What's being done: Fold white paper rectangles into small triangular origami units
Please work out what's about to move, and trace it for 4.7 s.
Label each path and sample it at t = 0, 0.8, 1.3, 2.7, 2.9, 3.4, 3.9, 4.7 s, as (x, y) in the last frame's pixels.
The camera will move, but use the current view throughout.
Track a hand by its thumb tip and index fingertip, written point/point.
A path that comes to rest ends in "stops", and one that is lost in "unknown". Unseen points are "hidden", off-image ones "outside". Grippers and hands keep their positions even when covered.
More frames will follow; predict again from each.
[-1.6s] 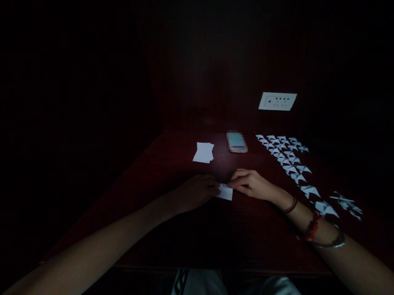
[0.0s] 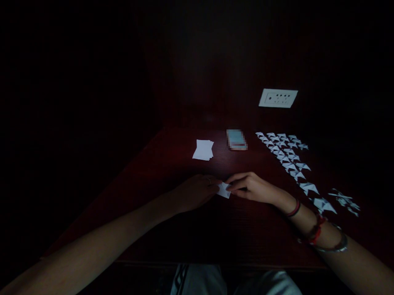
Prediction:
left hand: (217, 193)/(224, 191) (216, 195)/(227, 188) (218, 195)/(226, 190) (220, 199)/(225, 190) (219, 200)/(225, 190) (220, 199)/(225, 189) (223, 200)/(228, 194) (223, 203)/(226, 194)
right hand: (234, 193)/(226, 193) (238, 196)/(227, 195) (237, 187)/(222, 185) (241, 189)/(230, 190) (242, 192)/(235, 196) (244, 195)/(237, 199) (237, 187)/(232, 185) (237, 192)/(233, 181)

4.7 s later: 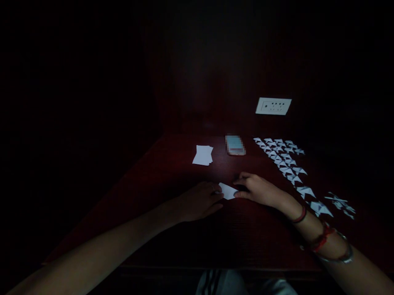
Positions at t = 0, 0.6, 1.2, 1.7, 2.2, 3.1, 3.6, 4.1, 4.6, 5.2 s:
left hand: (223, 206)/(226, 198) (221, 205)/(228, 196) (219, 201)/(226, 194) (219, 201)/(227, 193) (221, 201)/(228, 190) (220, 202)/(227, 190) (218, 199)/(227, 189) (219, 203)/(229, 194) (219, 203)/(231, 198) (215, 202)/(226, 197)
right hand: (237, 195)/(232, 185) (247, 200)/(234, 195) (243, 193)/(234, 191) (245, 198)/(236, 194) (241, 195)/(238, 196) (239, 199)/(235, 190) (242, 193)/(240, 196) (232, 184)/(229, 187) (231, 184)/(228, 185) (238, 199)/(230, 203)

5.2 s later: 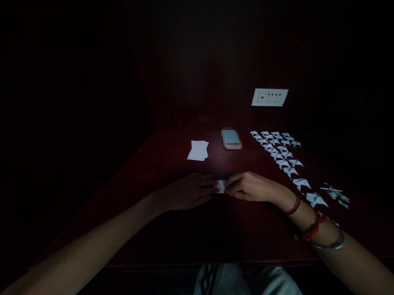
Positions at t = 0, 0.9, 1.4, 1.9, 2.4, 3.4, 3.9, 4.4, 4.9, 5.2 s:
left hand: (210, 199)/(222, 192) (210, 198)/(218, 199) (207, 199)/(216, 196) (208, 199)/(219, 195) (209, 200)/(220, 193) (199, 193)/(220, 194) (198, 192)/(221, 195) (198, 192)/(221, 194) (202, 193)/(222, 193) (203, 193)/(223, 193)
right hand: (233, 194)/(226, 198) (238, 199)/(232, 203) (235, 184)/(229, 186) (234, 188)/(226, 190) (233, 190)/(225, 188) (235, 195)/(221, 195) (239, 192)/(229, 197) (243, 187)/(234, 191) (231, 187)/(219, 187) (234, 188)/(225, 192)

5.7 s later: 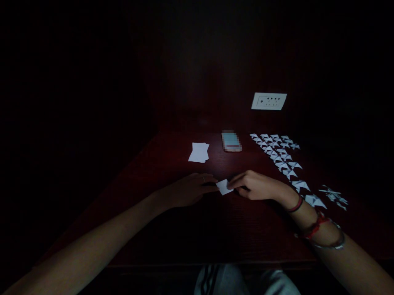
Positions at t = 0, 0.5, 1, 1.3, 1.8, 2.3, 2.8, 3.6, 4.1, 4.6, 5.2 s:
left hand: (203, 193)/(221, 190) (207, 191)/(222, 191) (203, 185)/(220, 186) (205, 188)/(221, 189) (207, 189)/(220, 190) (207, 199)/(222, 197) (208, 200)/(222, 198) (209, 199)/(221, 198) (209, 198)/(222, 198) stops
right hand: (239, 190)/(229, 195) (233, 193)/(225, 192) (233, 192)/(223, 191) (234, 189)/(225, 188) (231, 190)/(223, 186) (233, 197)/(223, 189) (234, 198)/(223, 190) (233, 198)/(224, 193) (233, 194)/(224, 191) (232, 193)/(224, 192) (230, 190)/(227, 193)

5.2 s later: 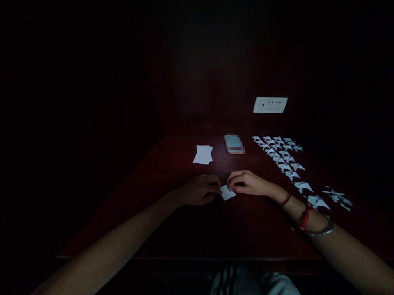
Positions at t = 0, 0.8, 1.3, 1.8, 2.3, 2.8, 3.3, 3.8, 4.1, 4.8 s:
small folded white paper: (228, 193) (227, 193) (226, 179) (225, 180) (224, 180) (225, 182) (221, 176) (224, 177) (224, 177) (216, 172)
left hand: (214, 195)/(225, 195) (222, 189)/(220, 186) (220, 178)/(222, 178) (216, 177)/(219, 178) (220, 180)/(223, 181) (221, 182)/(224, 183) (214, 173)/(215, 175) (221, 177)/(223, 176) (221, 176)/(224, 178) (210, 167)/(211, 168)
right hand: (232, 189)/(230, 192) (228, 191)/(226, 186) (230, 179)/(226, 179) (236, 179)/(235, 179) (230, 181)/(227, 181) (228, 184)/(228, 184) (233, 175)/(230, 171) (230, 178)/(228, 178) (230, 178)/(226, 178) (235, 175)/(235, 177)

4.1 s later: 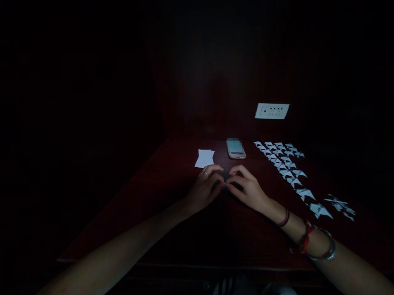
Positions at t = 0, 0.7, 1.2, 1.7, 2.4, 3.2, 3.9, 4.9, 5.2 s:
small folded white paper: (225, 184) (217, 178) (226, 180) (224, 187) (225, 184) (228, 177) (227, 179) (228, 181) (230, 180)
left hand: (222, 183)/(225, 185) (211, 173)/(213, 175) (217, 176)/(219, 179) (222, 180)/(223, 182) (223, 183)/(225, 185) (222, 172)/(223, 174) (230, 179)/(231, 179) (222, 173)/(223, 177) (225, 181)/(226, 174)
right hand: (230, 185)/(227, 185) (236, 182)/(235, 184) (232, 181)/(232, 182) (230, 185)/(228, 186) (229, 184)/(227, 185) (237, 175)/(235, 175) (235, 178)/(232, 177) (238, 178)/(235, 174) (236, 181)/(236, 182)

